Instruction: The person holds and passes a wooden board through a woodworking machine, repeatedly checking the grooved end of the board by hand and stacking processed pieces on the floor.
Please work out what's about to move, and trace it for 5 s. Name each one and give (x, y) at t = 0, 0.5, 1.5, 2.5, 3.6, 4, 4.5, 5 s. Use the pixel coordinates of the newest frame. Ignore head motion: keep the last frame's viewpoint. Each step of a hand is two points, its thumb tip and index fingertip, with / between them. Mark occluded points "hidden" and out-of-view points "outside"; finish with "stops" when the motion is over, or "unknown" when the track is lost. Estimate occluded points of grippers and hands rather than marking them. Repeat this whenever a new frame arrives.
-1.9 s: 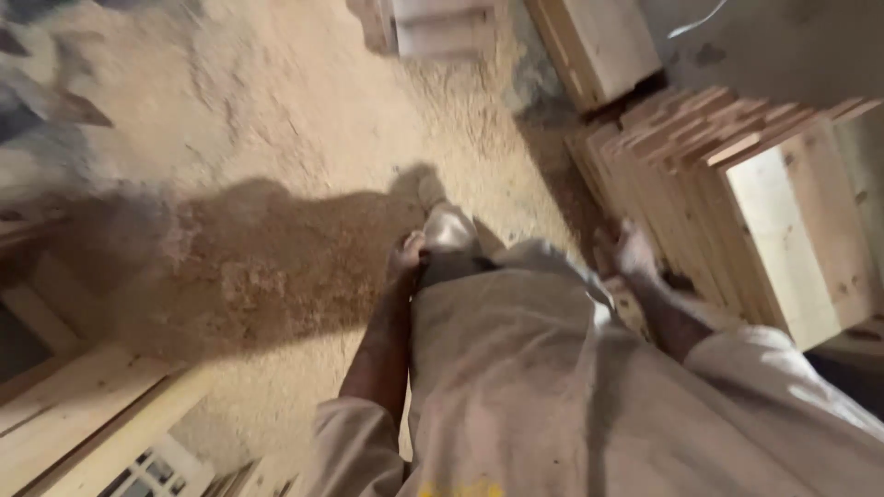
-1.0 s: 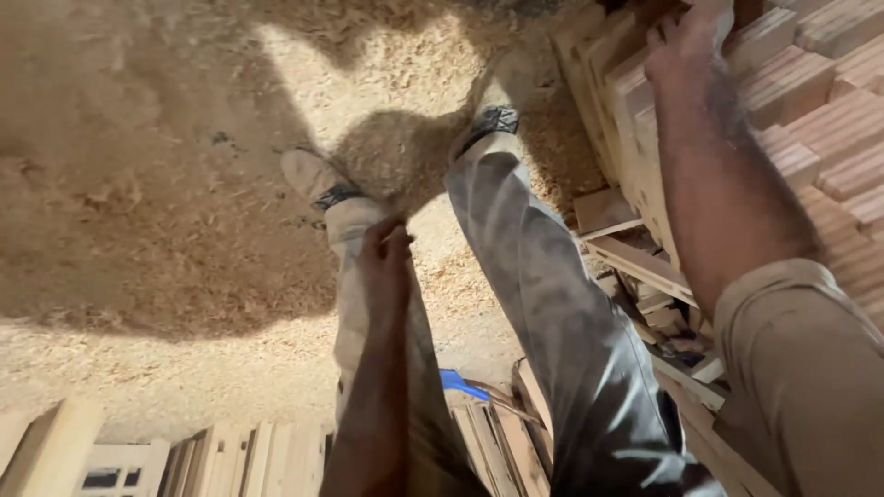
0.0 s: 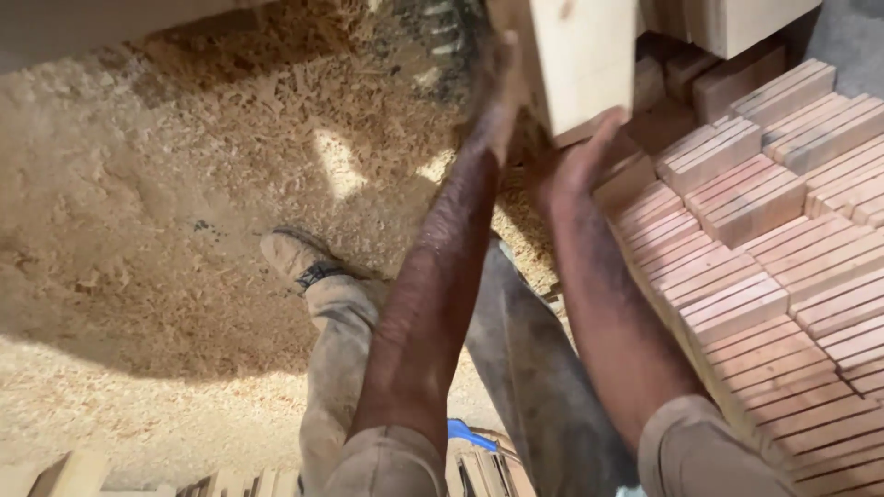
stack of pale wooden boards: (580, 58) (553, 67) outside hidden hidden hidden hidden hidden
left hand: (508, 41)/(493, 33) outside (271, 447)/(340, 407) unknown
right hand: (627, 117)/(588, 121) (582, 35)/(611, 26) outside unknown

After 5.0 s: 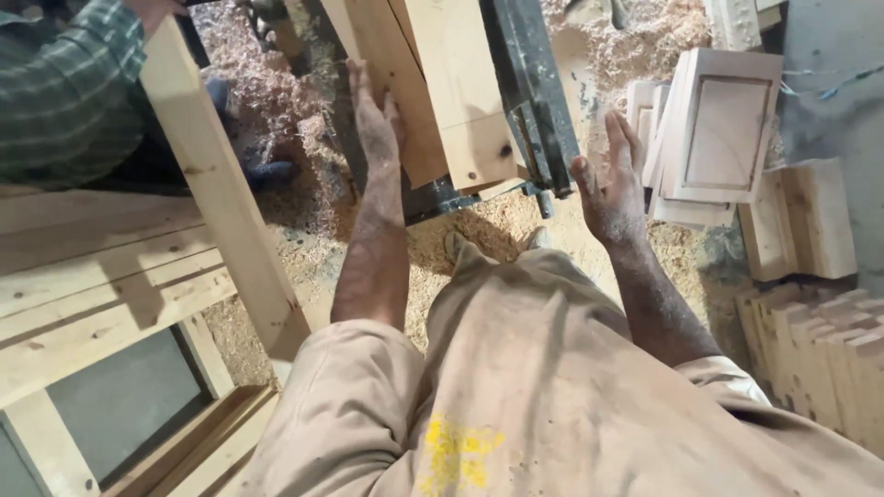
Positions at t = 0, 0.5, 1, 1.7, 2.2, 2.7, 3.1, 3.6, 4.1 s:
pale wooden board with knots: hidden hidden hidden hidden hidden hidden (701, 387) (675, 373) (692, 408)
left hand: (375, 84)/(359, 57) (350, 107)/(333, 90) (434, 337)/(434, 329) (548, 442)/(548, 437) (665, 452)/(662, 450) (705, 415)/(698, 414) (676, 377)/(658, 367) (658, 375)/(646, 365) (679, 449)/(672, 446)
right hand: (574, 159)/(611, 115) (568, 199)/(592, 155) (664, 334)/(668, 324) (790, 441)/(786, 436) (744, 388)/(738, 393) (737, 382)/(733, 385) (711, 395)/(713, 398) (675, 369)/(672, 368) (700, 443)/(675, 445)

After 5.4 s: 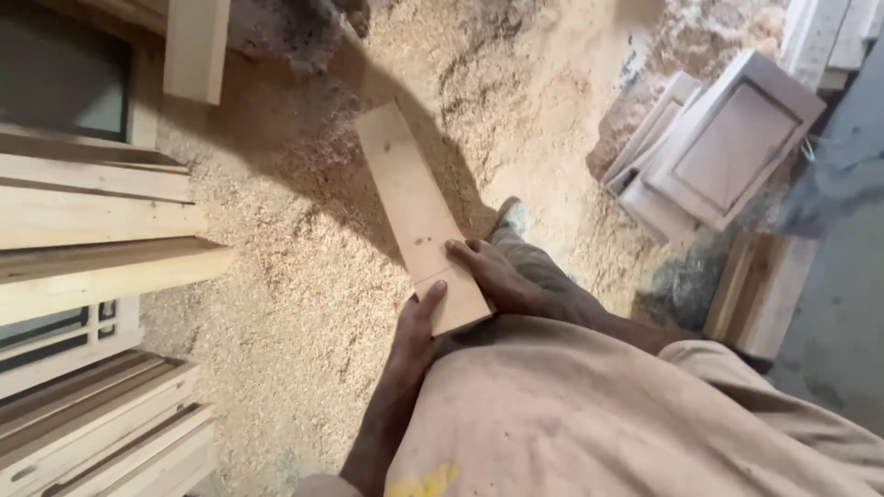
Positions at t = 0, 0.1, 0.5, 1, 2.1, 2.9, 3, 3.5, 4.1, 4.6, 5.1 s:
pale wooden board with knots: (421, 218) (416, 198) (403, 105) outside (306, 36) stops
left hand: (440, 288)/(449, 282) (441, 275)/(448, 267) (437, 214)/(431, 195) (407, 73)/(413, 77) outside (426, 128)/(357, 78) (478, 148)/(410, 98) (643, 173)/(602, 114) (692, 145)/(646, 87) (671, 119)/(637, 69) (633, 113)/(600, 67)
right hand: (449, 245)/(443, 255) (451, 231)/(452, 241) (452, 161)/(449, 159) (446, 70)/(456, 61) (548, 130)/(540, 127) (633, 108)/(625, 97) (641, 96)/(633, 77) (679, 45)/outside outside outside outside

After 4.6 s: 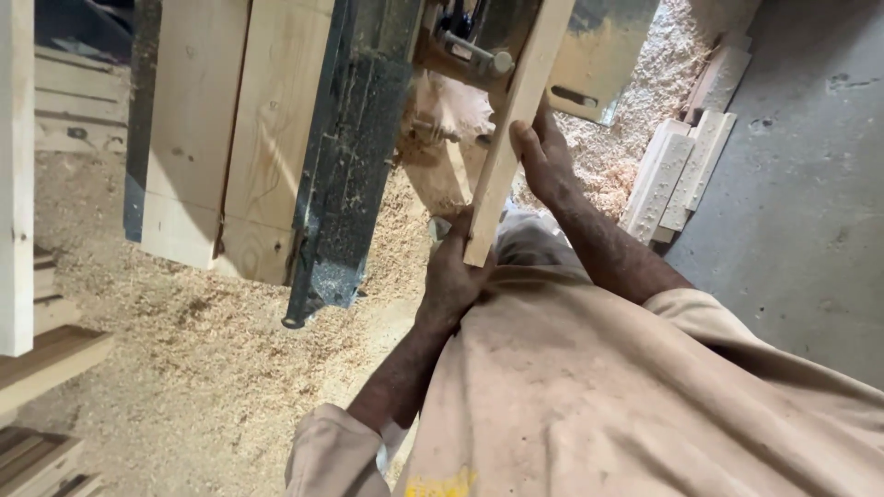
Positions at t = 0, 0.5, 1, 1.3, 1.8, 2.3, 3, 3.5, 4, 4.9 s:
pale wooden board: (524, 104) (494, 99) (487, 84) (494, 59) outside outside outside (476, 41) (468, 120) (481, 128)
left hand: (493, 248)/(472, 203) (469, 235)/(447, 193) (467, 214)/(441, 174) (467, 206)/(440, 161) (478, 90)/(457, 13) outside outside (452, 172)/(425, 110) (439, 262)/(420, 227) (463, 256)/(447, 215)
right hand: (518, 124)/(529, 81) (488, 109)/(515, 57) (488, 80)/(515, 32) (494, 61)/(508, 21) outside outside outside (483, 18)/(468, 44) (461, 153)/(482, 114) (482, 135)/(491, 103)

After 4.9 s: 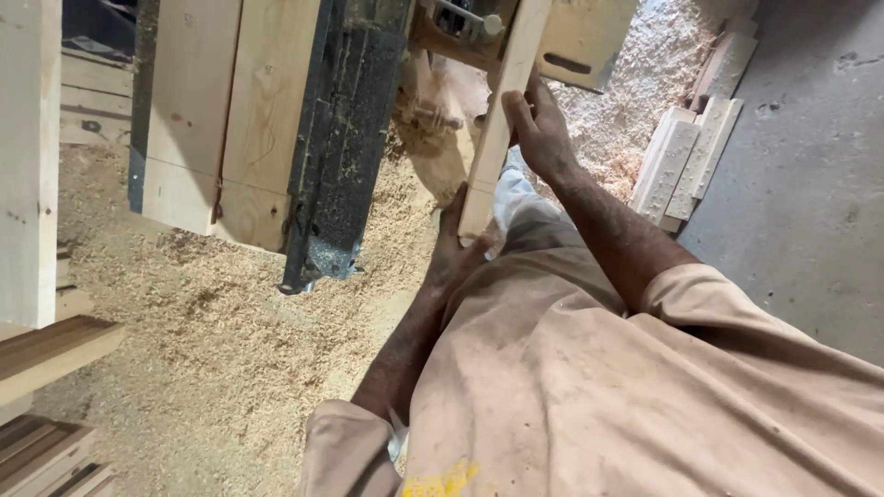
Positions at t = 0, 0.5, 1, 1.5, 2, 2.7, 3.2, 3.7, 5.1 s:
pale wooden board: (508, 90) (511, 95) (503, 86) (515, 67) outside outside outside outside (557, 91)
left hand: (489, 231)/(470, 189) (489, 220)/(461, 183) (487, 208)/(461, 176) (497, 199)/(468, 158) (539, 83)/outside outside outside outside (506, 243)/(480, 193)
right hand: (511, 96)/(519, 62) (519, 90)/(529, 52) (508, 79)/(529, 32) (523, 50)/(538, 10) outside outside outside outside (535, 140)/(556, 94)

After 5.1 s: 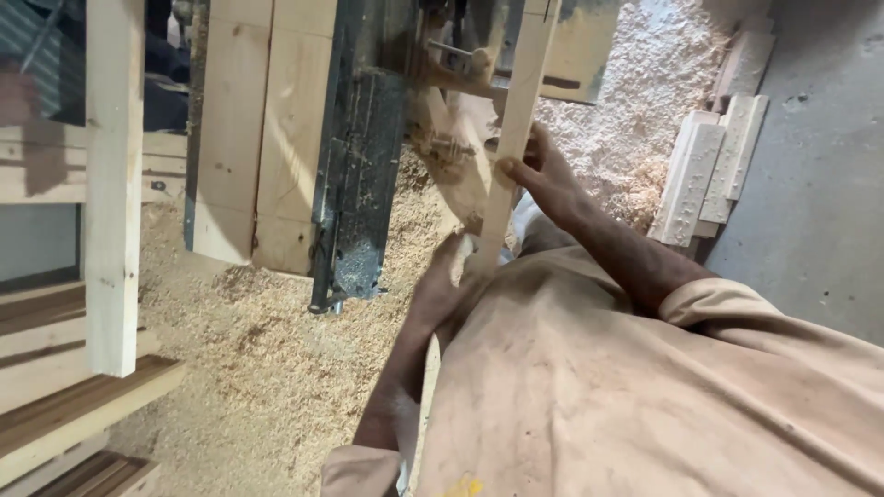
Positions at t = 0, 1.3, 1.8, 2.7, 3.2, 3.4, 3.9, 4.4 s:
pale wooden board: (518, 117) (490, 134) (502, 132) (508, 127) (505, 132) (501, 135) (496, 130) (495, 123)
left hand: (486, 265)/(460, 219) (484, 251)/(455, 214) (498, 257)/(467, 220) (504, 246)/(474, 211) (494, 244)/(471, 210) (492, 248)/(469, 213) (489, 243)/(466, 210) (490, 231)/(459, 195)
right hand: (501, 165)/(522, 120) (490, 122)/(494, 94) (510, 119)/(508, 99) (524, 106)/(519, 88) (515, 110)/(510, 95) (509, 113)/(504, 91) (501, 107)/(506, 75) (510, 74)/(498, 90)

